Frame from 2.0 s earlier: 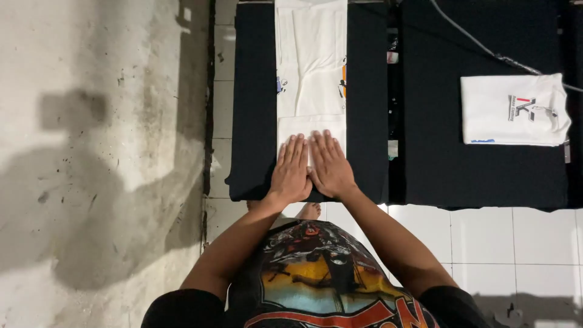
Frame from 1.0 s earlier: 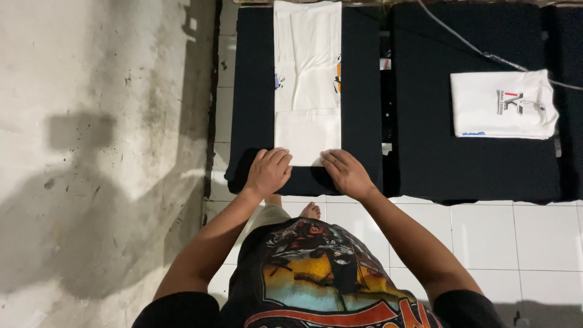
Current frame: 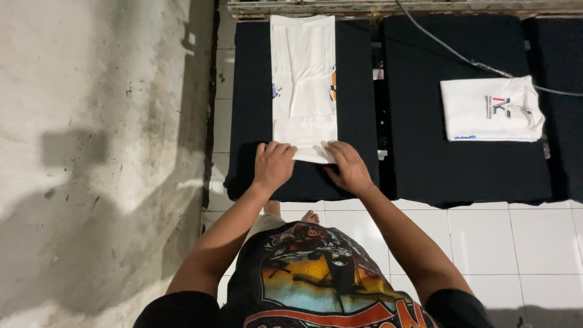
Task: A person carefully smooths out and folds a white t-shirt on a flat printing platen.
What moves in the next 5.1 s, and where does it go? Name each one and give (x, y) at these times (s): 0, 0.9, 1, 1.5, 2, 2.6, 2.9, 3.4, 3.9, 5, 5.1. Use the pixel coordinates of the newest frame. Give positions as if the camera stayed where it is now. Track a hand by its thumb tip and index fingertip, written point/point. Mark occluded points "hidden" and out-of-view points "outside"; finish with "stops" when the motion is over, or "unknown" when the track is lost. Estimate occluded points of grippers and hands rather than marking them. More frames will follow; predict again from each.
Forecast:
white printed t-shirt: (304, 89) (304, 101) (304, 107) (304, 114) (306, 93) (307, 92) (307, 94) (307, 89) (305, 83) (304, 80) (304, 78)
left hand: (292, 155)/(293, 152) (281, 171)/(292, 161) (281, 178)/(292, 167) (287, 183)/(294, 175) (283, 95)/(291, 94) (283, 47)/(281, 53) (279, 53)/(277, 58) (279, 48)/(275, 52) (277, 52)/(269, 41) (279, 72)/(271, 63) (279, 87)/(267, 78)
right hand: (324, 167)/(324, 147) (327, 164)/(315, 163) (328, 172)/(315, 170) (331, 179)/(322, 173) (339, 98)/(335, 99) (327, 53)/(329, 63) (326, 46)/(332, 57) (325, 49)/(334, 43) (328, 55)/(337, 44) (324, 72)/(330, 55) (325, 84)/(335, 68)

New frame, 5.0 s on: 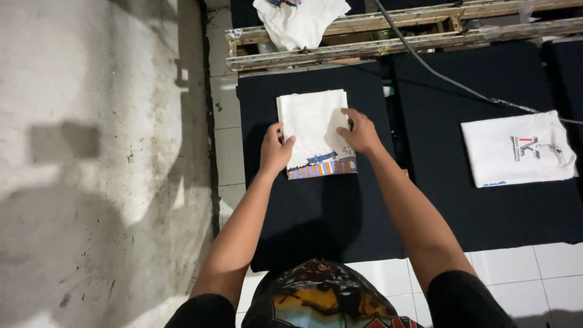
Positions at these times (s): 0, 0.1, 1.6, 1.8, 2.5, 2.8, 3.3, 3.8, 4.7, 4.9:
left hand: (294, 140)/(284, 128) (296, 157)/(281, 145) (280, 195)/(285, 178) (270, 182)/(278, 166) (313, 151)/(338, 127) (318, 125)/(345, 105) (295, 122)/(320, 102) (319, 124)/(344, 105) (269, 112)/(293, 96) (261, 114)/(286, 100)
right hand: (340, 132)/(344, 112) (343, 145)/(351, 125) (296, 172)/(324, 152) (292, 173)/(335, 156) (286, 169)/(344, 155) (286, 166)/(344, 154) (294, 122)/(331, 130) (290, 121)/(331, 129) (289, 104)/(324, 95) (314, 98)/(334, 84)

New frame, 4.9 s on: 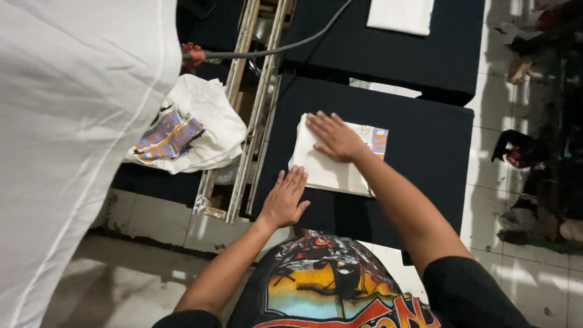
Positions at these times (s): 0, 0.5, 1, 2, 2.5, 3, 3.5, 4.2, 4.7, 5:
left hand: (311, 204)/(306, 175) (319, 164)/(323, 157) (328, 153)/(313, 124) (359, 172)/(355, 138) (346, 172)/(333, 139) (350, 171)/(337, 134) (346, 164)/(333, 126) (340, 164)/(334, 136) (324, 172)/(307, 141) (332, 151)/(328, 122)
right hand: (314, 146)/(306, 122) (345, 148)/(349, 126) (356, 144)/(368, 122) (365, 148)/(364, 126) (353, 188)/(373, 143) (368, 178)/(392, 140) (364, 155)/(382, 128) (329, 185)/(352, 143) (328, 185)/(353, 143) (331, 157)/(339, 127)

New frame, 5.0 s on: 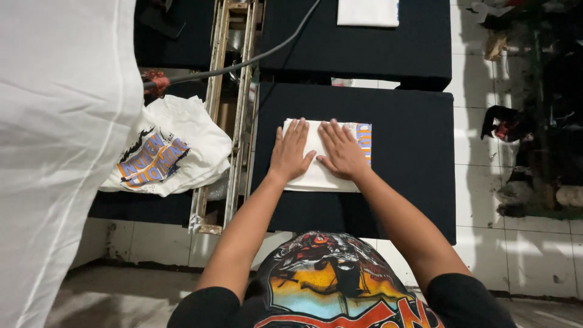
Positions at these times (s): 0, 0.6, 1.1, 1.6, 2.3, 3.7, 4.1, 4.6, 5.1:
white printed t-shirt: (325, 156) (325, 156) (325, 156) (325, 158) (326, 158) (376, 176) (364, 162) stops
left hand: (316, 152)/(307, 124) (311, 173)/(293, 142) (287, 153)/(300, 143) (281, 145)/(298, 144) (276, 150)/(299, 144) (361, 128)/(350, 132) (354, 118)/(347, 121) (357, 147)/(359, 123) (350, 158)/(345, 131)
right hand: (315, 158)/(320, 128) (320, 183)/(331, 142) (297, 193)/(292, 181) (286, 194)/(286, 193) (289, 184)/(290, 184) (425, 144)/(426, 137) (399, 129)/(403, 122) (387, 143)/(392, 123) (377, 161)/(396, 136)

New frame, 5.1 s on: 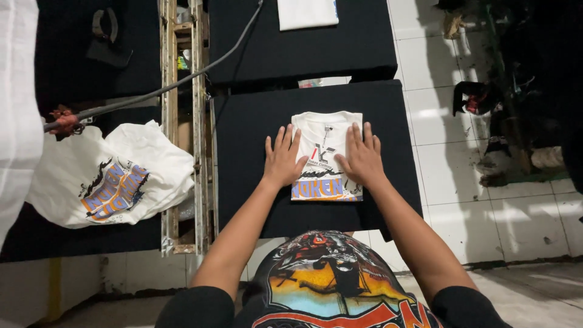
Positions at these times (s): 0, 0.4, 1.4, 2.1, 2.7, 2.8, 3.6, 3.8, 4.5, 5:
white printed t-shirt: (327, 157) (327, 157) (325, 155) (325, 155) (327, 155) (328, 153) (325, 156) (322, 158) (374, 154) outside
left hand: (309, 157)/(300, 131) (315, 190)/(310, 163) (297, 182)/(286, 166) (327, 202)/(324, 170) (304, 186)/(316, 173) (298, 183)/(312, 172) (304, 173)/(296, 150) (306, 180)/(302, 145) (358, 186)/(364, 135) (570, 145)/outside
right hand: (334, 155)/(349, 129) (336, 178)/(346, 156) (350, 174)/(364, 167) (344, 179)/(360, 147) (346, 183)/(345, 143) (348, 183)/(343, 145) (343, 189)/(341, 151) (338, 184)/(340, 151) (392, 172)/(396, 137) outside

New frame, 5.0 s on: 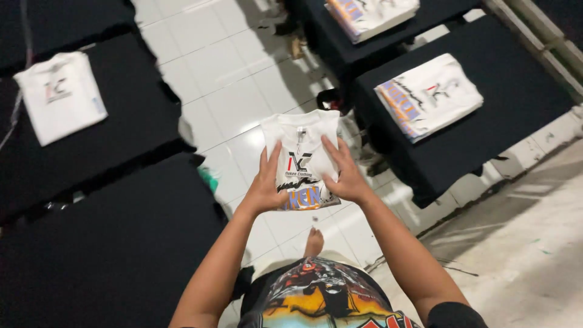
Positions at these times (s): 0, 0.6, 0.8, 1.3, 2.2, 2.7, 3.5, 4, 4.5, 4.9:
white printed t-shirt: (302, 160) (357, 42) outside outside outside outside stops
left hand: (287, 194)/(283, 138) (330, 54)/(352, 3) (336, 5)/outside outside outside outside outside outside (351, 16)/outside (356, 6)/(367, 1)
right hand: (324, 177)/(323, 138) (363, 78)/(386, 37) (365, 35)/outside outside (375, 2)/outside (378, 2)/outside outside outside outside outside

